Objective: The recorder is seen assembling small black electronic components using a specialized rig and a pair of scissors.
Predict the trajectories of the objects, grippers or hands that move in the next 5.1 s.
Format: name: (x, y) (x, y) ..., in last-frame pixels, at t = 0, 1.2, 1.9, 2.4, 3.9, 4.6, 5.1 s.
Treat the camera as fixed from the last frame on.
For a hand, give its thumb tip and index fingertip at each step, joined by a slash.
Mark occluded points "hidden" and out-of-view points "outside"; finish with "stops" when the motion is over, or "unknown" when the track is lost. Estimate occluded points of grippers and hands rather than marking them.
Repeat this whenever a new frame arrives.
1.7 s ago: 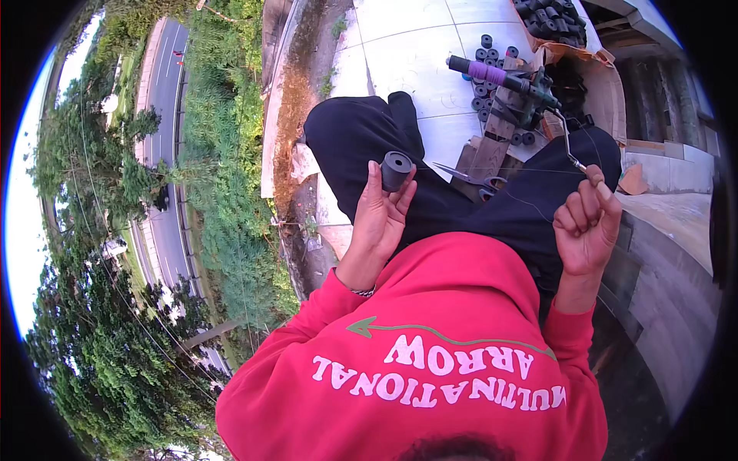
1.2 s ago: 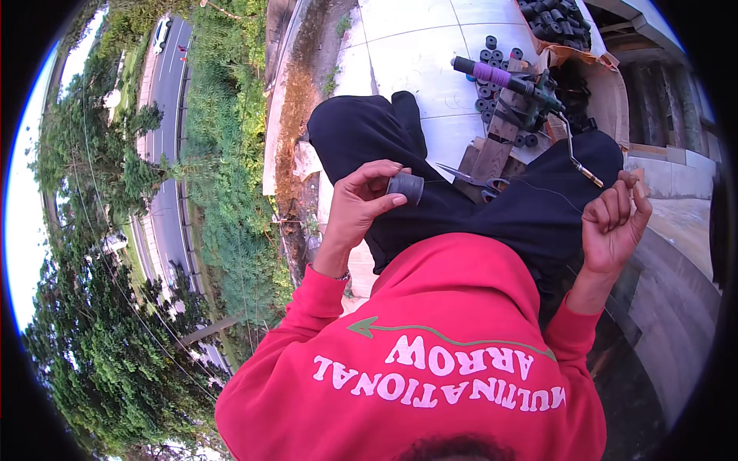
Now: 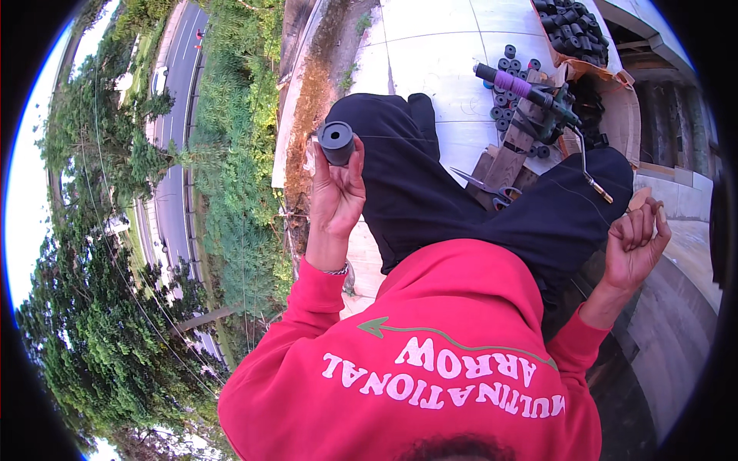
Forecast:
black thread spool: (337, 142) (407, 155) (443, 177) (451, 181) (402, 158) (410, 158) (428, 101)
left hand: (306, 149)/(330, 130) (396, 181)/(409, 168) (431, 213)/(450, 210) (442, 208)/(453, 189) (407, 179)/(390, 143) (407, 170)/(396, 147) (432, 110)/(415, 88)
right hand: (661, 213)/(656, 206) (472, 191)/(473, 184) (463, 192)/(465, 173) (499, 167)/(485, 198) (502, 198)/(494, 208) (526, 171)/(512, 162) (463, 226)/(456, 218)

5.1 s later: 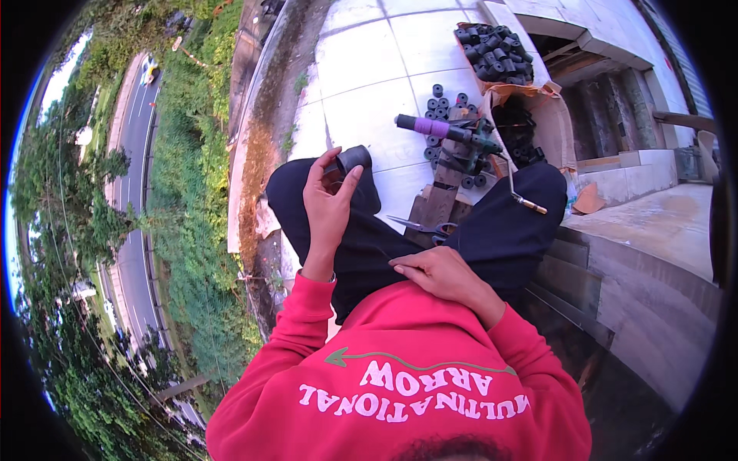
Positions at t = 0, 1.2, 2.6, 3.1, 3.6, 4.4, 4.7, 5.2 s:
metal crank handle of winding rig: (513, 191) (513, 191) (513, 191) (513, 191) (513, 191) (513, 191) (523, 160) (523, 157)
left hand: (358, 170)/(342, 151) (416, 155)/(389, 134) (208, 340)/(217, 344) (225, 261)/(221, 253) (397, 141)/(410, 150) (404, 169)/(411, 174) (404, 173)/(411, 177) (408, 180)/(414, 184)
right hand: (403, 270)/(396, 263) (369, 306)/(353, 299) (425, 91)/(413, 86) (392, 102)/(378, 96) (394, 204)/(382, 195) (534, 163)/(535, 130) (538, 169)/(536, 153) (540, 162)/(538, 150)

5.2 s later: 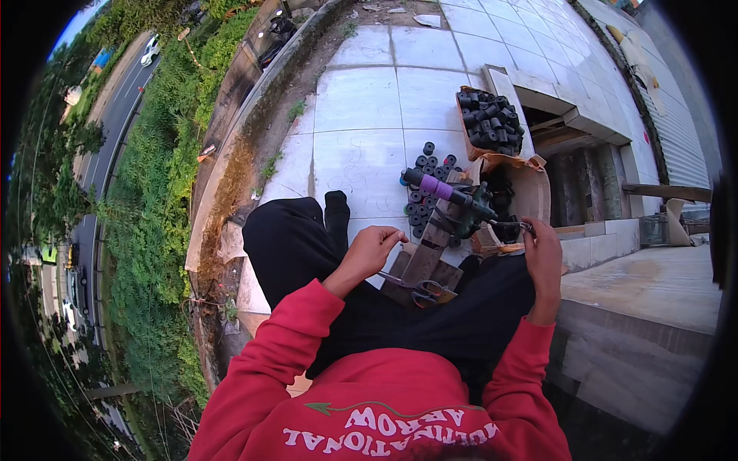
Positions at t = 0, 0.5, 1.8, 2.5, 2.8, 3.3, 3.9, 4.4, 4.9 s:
metal crank handle of winding rig: (513, 225) (514, 221) (516, 220) (514, 232) (495, 255) (478, 263) (478, 238) (498, 215) (509, 196)
left hand: (401, 233)/(403, 237) (400, 236)/(399, 242) (396, 243)/(393, 248) (399, 232)/(397, 236) (405, 217)/(406, 223) (413, 208)/(417, 215) (414, 205)/(415, 215) (411, 206)/(412, 216) (406, 208)/(406, 218)
right hand: (527, 231)/(527, 219) (530, 225)/(528, 213) (530, 222)/(529, 211) (524, 240)/(525, 233) (502, 277)/(501, 268) (467, 285)/(472, 290) (469, 254)/(471, 254) (487, 214)/(488, 209) (508, 185)/(512, 179)

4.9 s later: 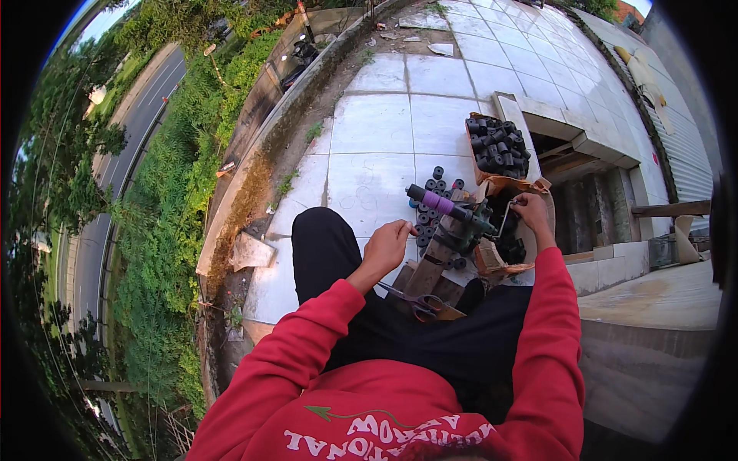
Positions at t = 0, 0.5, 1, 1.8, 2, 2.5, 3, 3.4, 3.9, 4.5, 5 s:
metal crank handle of winding rig: (507, 211) (511, 224) (457, 242) (457, 242) (457, 242) (457, 242) (457, 242) (457, 242) (457, 242) (472, 270) (477, 268)
left hand: (409, 223)/(409, 234) (409, 226)/(411, 233) (406, 244)/(405, 252) (398, 235)/(404, 247) (393, 265)/(389, 272) (370, 228)/(377, 221) (397, 253)/(398, 267) (376, 238)/(380, 226) (412, 225)/(419, 228) (414, 235)/(419, 238) (410, 231)/(414, 234)
right hand: (512, 206)/(515, 200) (535, 228)/(536, 221) (477, 235)/(481, 227) (393, 269)/(386, 262) (397, 272)/(384, 254) (390, 270)/(371, 263) (407, 265)/(395, 250) (404, 248)/(392, 242) (481, 251)/(475, 252) (475, 300)/(480, 303) (471, 293)/(477, 292)

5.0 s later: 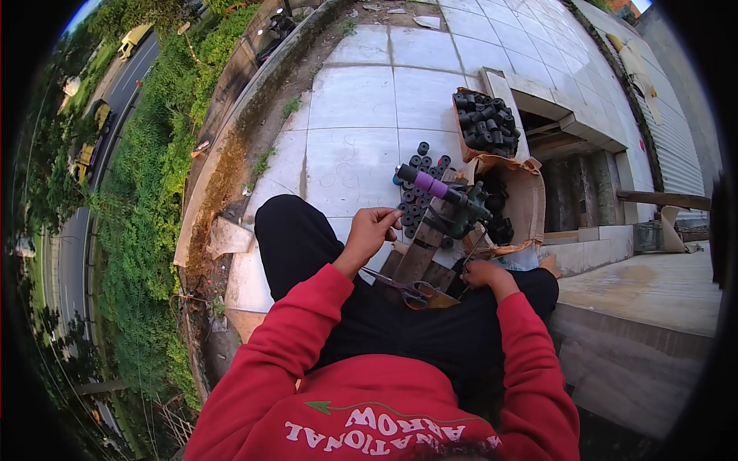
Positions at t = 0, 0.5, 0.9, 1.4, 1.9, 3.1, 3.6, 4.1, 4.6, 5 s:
metal crank handle of winding rig: (470, 254) (481, 222) (498, 196) (502, 234) (473, 260) (468, 263) (468, 263) (468, 263) (472, 257) (479, 232)
left hand: (398, 213)/(403, 217) (398, 209)/(404, 212) (398, 208)/(404, 210) (397, 205)/(403, 205) (399, 193)/(401, 189) (347, 199)/(350, 195) (401, 192)/(404, 194) (399, 205)/(401, 207) (399, 205)/(401, 206) (401, 198)/(403, 200)
right hand: (460, 275)/(466, 274) (475, 229)/(475, 222) (505, 189)/(509, 188) (515, 253)/(516, 256) (471, 292)/(471, 293) (396, 188)/(394, 191) (391, 213)/(388, 218) (454, 250)/(465, 248) (461, 275)/(463, 273) (466, 242)/(467, 236)

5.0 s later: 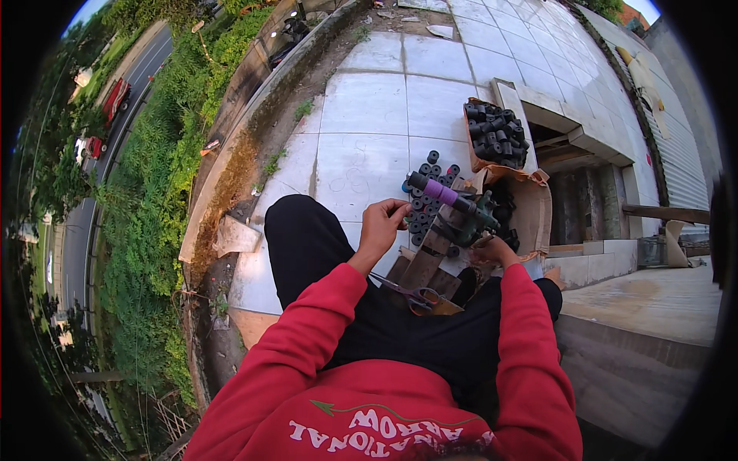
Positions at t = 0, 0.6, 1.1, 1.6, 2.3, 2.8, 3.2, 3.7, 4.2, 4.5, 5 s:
metal crank handle of winding rig: (481, 241) (505, 201) (507, 243) (477, 268) (491, 224) (507, 203) (511, 202) (509, 200) (506, 199) stops
left hand: (406, 206)/(408, 208) (404, 205)/(406, 209) (403, 204)/(405, 206) (401, 203)/(403, 205) (400, 203)/(401, 203) (397, 196)/(398, 197) (376, 180)/(375, 171) (390, 170)/(398, 166) (385, 230)/(389, 222) (378, 254)/(381, 247) (389, 309)/(394, 303)
right hand: (468, 251)/(470, 245) (514, 196)/(518, 190) (521, 256)/(520, 256) (472, 295)/(474, 295) (486, 229)/(489, 225) (519, 195)/(522, 191) (523, 196)/(526, 192) (519, 199)/(522, 189) (516, 195)/(516, 187) (512, 197)/(511, 189) (512, 199)/(511, 192)

